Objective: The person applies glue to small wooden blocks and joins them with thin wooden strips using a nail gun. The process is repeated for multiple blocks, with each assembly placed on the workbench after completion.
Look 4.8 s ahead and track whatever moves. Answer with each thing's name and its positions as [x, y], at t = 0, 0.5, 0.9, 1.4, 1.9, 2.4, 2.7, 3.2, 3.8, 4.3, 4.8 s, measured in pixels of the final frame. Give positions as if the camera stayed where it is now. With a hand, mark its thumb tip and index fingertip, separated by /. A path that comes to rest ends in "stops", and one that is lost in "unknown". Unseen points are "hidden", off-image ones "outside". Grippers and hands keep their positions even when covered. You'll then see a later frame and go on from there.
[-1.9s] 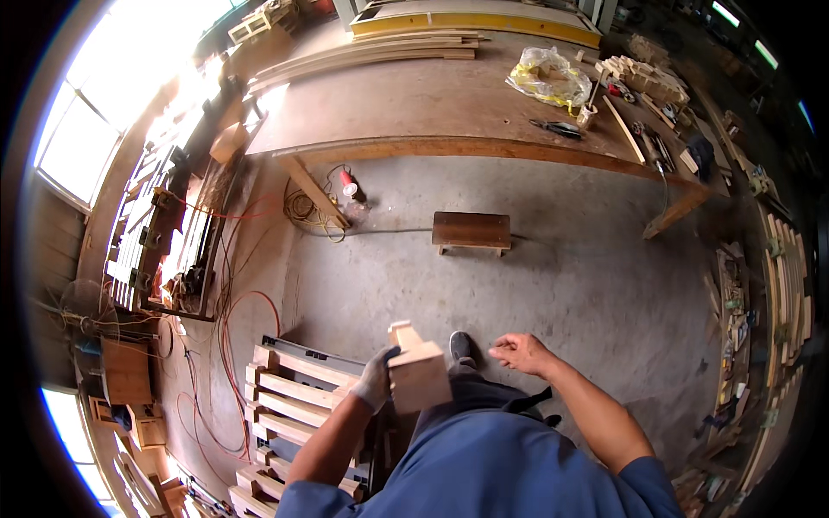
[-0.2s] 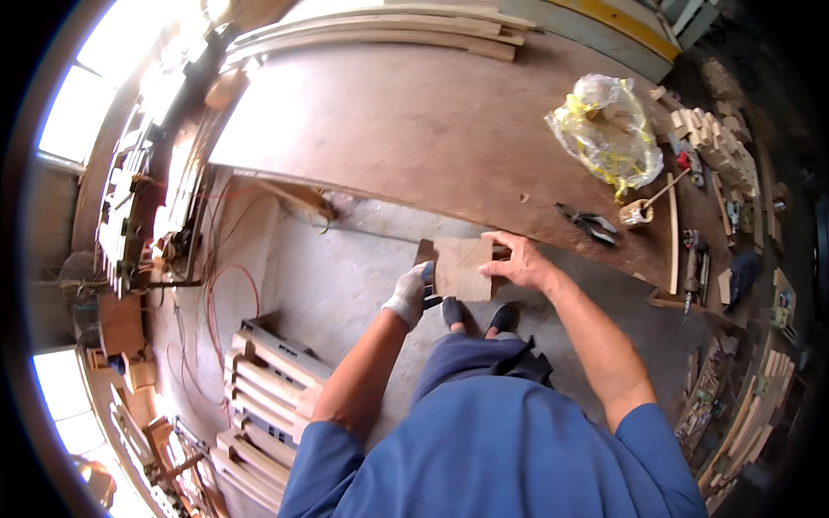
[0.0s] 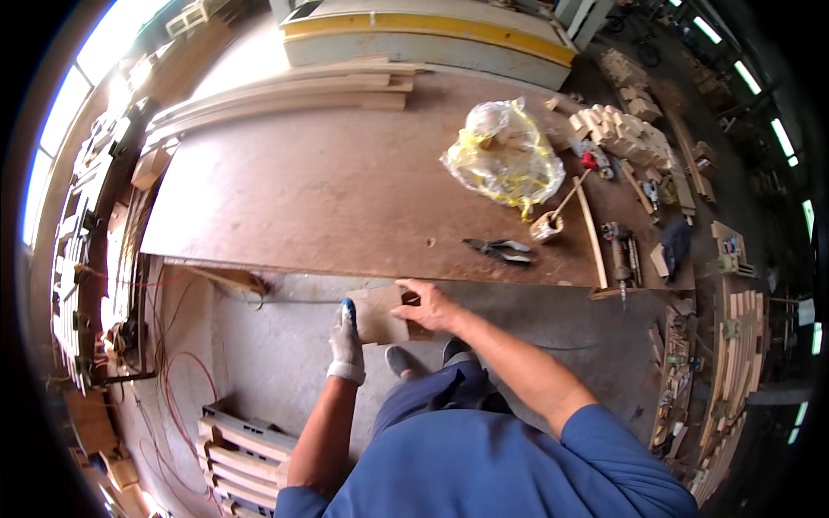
large wooden post with notched end: [380, 315] [385, 316] [383, 313] [394, 311] [401, 307] [403, 306] [403, 305] [406, 305] [399, 301] stops
thin wooden strip: [592, 233] [592, 233] [588, 234] [557, 313] [467, 322] [457, 326] [454, 322] [473, 341] [521, 338] [505, 322] [466, 315]
left hand: [348, 304]/[353, 299] [343, 313]/[346, 311] [343, 317]/[347, 313] [363, 304]/[348, 301] [373, 291]/[367, 293] [376, 291]/[369, 295] [376, 289]/[369, 294] [378, 290]/[371, 296] [427, 298]/[364, 287] [415, 321]/[369, 272] [423, 320]/[374, 271]
right hand: [395, 314]/[397, 285] [525, 272]/[529, 266] [581, 242]/[592, 231] [544, 310]/[547, 309] [446, 299]/[439, 275] [428, 301]/[423, 279] [426, 295]/[421, 273] [453, 322]/[445, 298] [504, 319]/[499, 299] [480, 300]/[468, 281] [432, 290]/[425, 273]

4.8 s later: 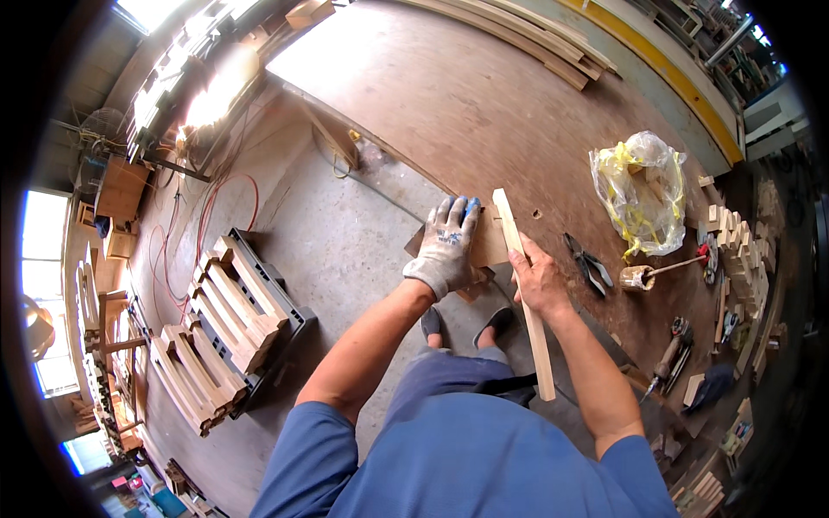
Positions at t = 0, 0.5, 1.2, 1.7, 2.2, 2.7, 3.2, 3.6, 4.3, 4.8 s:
thin wooden strip: [527, 294] [525, 286] [553, 352] [623, 381] [642, 326] [655, 322] stops
clear plastic bag with yellow tape: [639, 194] [639, 194] [639, 194] [639, 194] [639, 194] [639, 194] [639, 194] [617, 198] [661, 184] [657, 188]
left hand: [484, 274]/[473, 201] [485, 270]/[475, 202] [487, 267]/[474, 200] [486, 253]/[449, 200] [482, 253]/[435, 203] [483, 243]/[453, 190] [549, 231]/[541, 182] [596, 218]/[592, 180] [628, 166]/[627, 130] [648, 151]/[644, 147]
right hand: [512, 252]/[514, 235] [510, 244]/[514, 230] [548, 333]/[554, 315] [632, 349]/[628, 357] [637, 319]/[647, 312] [687, 298]/[691, 300] [685, 196]/[691, 197] [661, 176]/[664, 187] [698, 159]/[700, 150] [706, 177]/[706, 173]

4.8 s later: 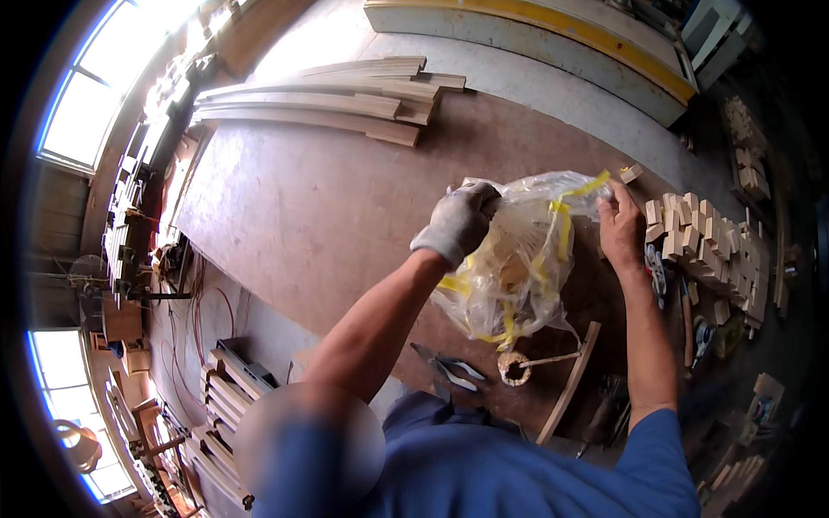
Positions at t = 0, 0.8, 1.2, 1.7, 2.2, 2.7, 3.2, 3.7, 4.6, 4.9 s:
clear plastic bag with yellow tape: [509, 259] [490, 250] [492, 250] [501, 250] [492, 256] stops
thin glue applicator stick: [549, 360] [549, 360] [549, 360] [549, 360] [549, 360] [549, 360] [549, 360] [545, 360] [565, 395] [561, 388]
small wooden block: hidden hidden [497, 260] [440, 257] [440, 369] [417, 323] [405, 383] [452, 399] stops
small wooden block: hidden hidden hidden hidden [523, 271] [447, 370] [423, 327] stops
small wooden block: hidden hidden hidden hidden [558, 279] [466, 386] [436, 344] stops
left hand: [492, 205]/[491, 198] [458, 280]/[462, 244] [496, 271]/[508, 250] [443, 278]/[435, 243] [435, 367]/[434, 361] [427, 326]/[423, 307] [387, 373]/[399, 366] [430, 381]/[462, 377] [450, 400]/[468, 372] [442, 378]/[474, 376]
right hand: [602, 195]/[603, 187] [524, 302]/[523, 279] [519, 304]/[518, 275] [500, 298]/[502, 270] [543, 301]/[549, 257] [450, 381]/[471, 359] [503, 374]/[514, 367] [540, 340]/[543, 339] [578, 367]/[570, 366] [569, 360]/[563, 360]

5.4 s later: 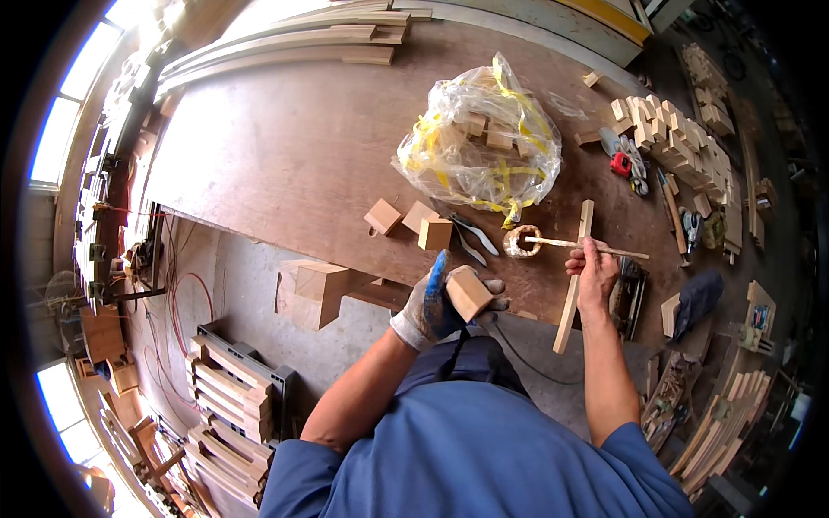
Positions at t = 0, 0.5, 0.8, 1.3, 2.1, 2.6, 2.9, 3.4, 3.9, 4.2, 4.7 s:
thin glue applicator stick: [586, 247] [579, 243] [584, 251] [585, 252] [552, 272] [560, 274] [568, 283] [554, 314] [541, 322] [523, 328] [536, 323]
small wooden block: [469, 293] [471, 282] [477, 271] [476, 267] [481, 264] [477, 264] [472, 261] [467, 256] [467, 258] [467, 258] [463, 253]
left hand: [445, 254]/[484, 269] [446, 264]/[479, 260] [446, 259]/[472, 258] [451, 258]/[480, 255] [455, 257]/[485, 250] [452, 258]/[479, 247] [443, 255]/[475, 244] [438, 253]/[467, 243] stops
right hand: [586, 238]/[578, 239] [570, 236]/[566, 238] [584, 241]/[576, 244] [596, 244]/[585, 246] [573, 257]/[560, 257] [575, 258]/[561, 255] [578, 268]/[565, 263] [566, 289]/[554, 285] [556, 283]/[545, 280] [539, 292]/[527, 288] [551, 289]/[541, 280]

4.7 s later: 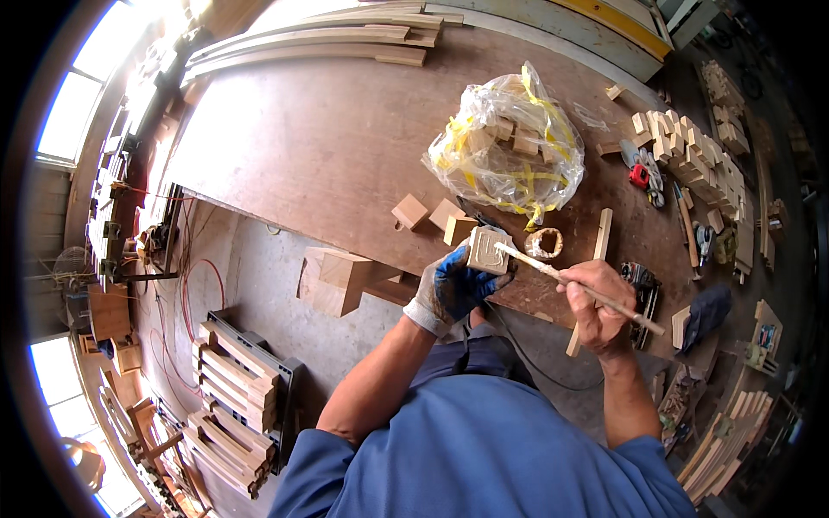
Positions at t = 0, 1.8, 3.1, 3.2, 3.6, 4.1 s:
thin glue applicator stick: [578, 287] [585, 234] stops
small wooden block: [488, 250] [333, 314] [333, 281] stops
left hand: [462, 245]/[489, 236] [313, 334]/[321, 283] [320, 294]/[339, 263] stops
right hand: [573, 285]/[564, 276] [569, 230]/[567, 235] [355, 323]/[368, 254] stops

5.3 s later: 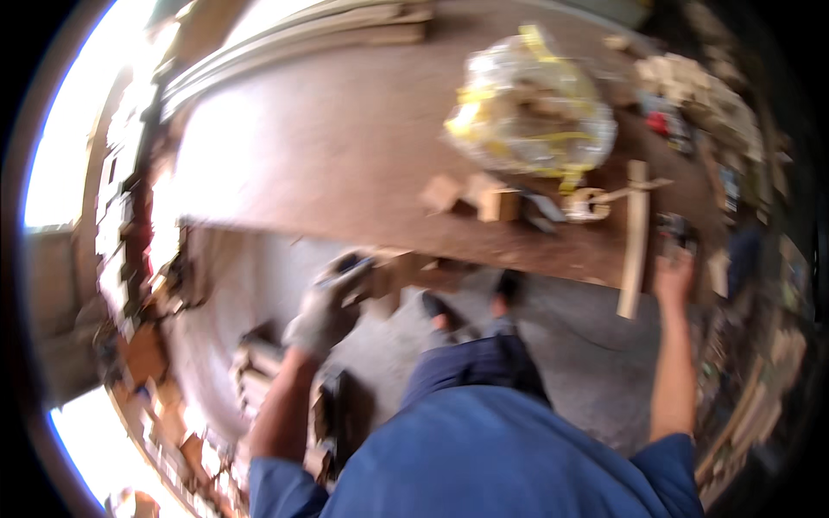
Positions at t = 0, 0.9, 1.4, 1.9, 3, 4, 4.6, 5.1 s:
pneumatic nail gun: [676, 249] [585, 280] [489, 304] [468, 304] [449, 297] [446, 296] [450, 297] [450, 313]
left hand: [352, 298]/[372, 264] [366, 300]/[371, 258] stops
right hand: [664, 257]/[676, 248] [575, 302]/[577, 305] [489, 340]/[486, 321] [474, 334]/[469, 324] [455, 325]/[449, 304] [453, 323]/[447, 303] [457, 325]/[452, 308] [460, 341]/[456, 322]

